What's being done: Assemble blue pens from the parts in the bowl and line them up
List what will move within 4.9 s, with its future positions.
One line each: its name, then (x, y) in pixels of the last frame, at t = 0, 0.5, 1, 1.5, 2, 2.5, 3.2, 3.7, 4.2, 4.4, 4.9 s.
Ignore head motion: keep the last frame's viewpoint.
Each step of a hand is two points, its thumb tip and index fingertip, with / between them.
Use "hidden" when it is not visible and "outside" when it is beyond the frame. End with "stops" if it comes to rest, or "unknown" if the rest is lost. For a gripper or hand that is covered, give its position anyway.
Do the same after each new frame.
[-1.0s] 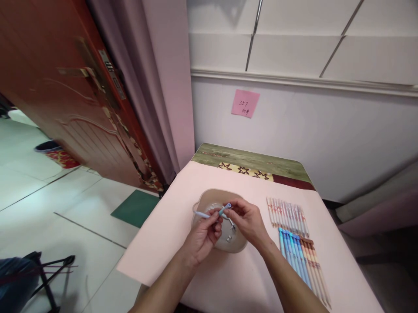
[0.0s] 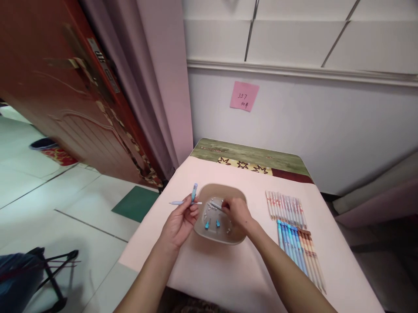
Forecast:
light blue pen barrel with refill: (182, 203) (182, 204) (192, 207) (199, 209) (200, 208) (201, 203) (201, 201) stops
blue pen top section: (194, 192) (194, 193) (207, 198) (216, 200) (217, 201) (229, 199) (226, 212) stops
left hand: (191, 198)/(193, 197) (192, 199)/(193, 197) (203, 204)/(203, 203) (211, 206)/(211, 206) (213, 206)/(213, 205) (207, 204)/(208, 201) (211, 200)/(210, 202) (211, 201)/(213, 203) (214, 203)/(213, 204) stops
right hand: (225, 208)/(222, 209) (213, 207)/(210, 208) (217, 190)/(214, 192) (222, 194)/(222, 193) (222, 200)/(221, 195) (228, 205)/(228, 204) (225, 215)/(222, 211) stops

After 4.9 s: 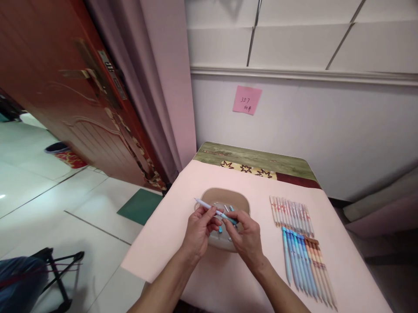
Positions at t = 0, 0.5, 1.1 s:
right hand: (227, 220)/(225, 217) (231, 215)/(227, 226) (230, 217)/(229, 228)

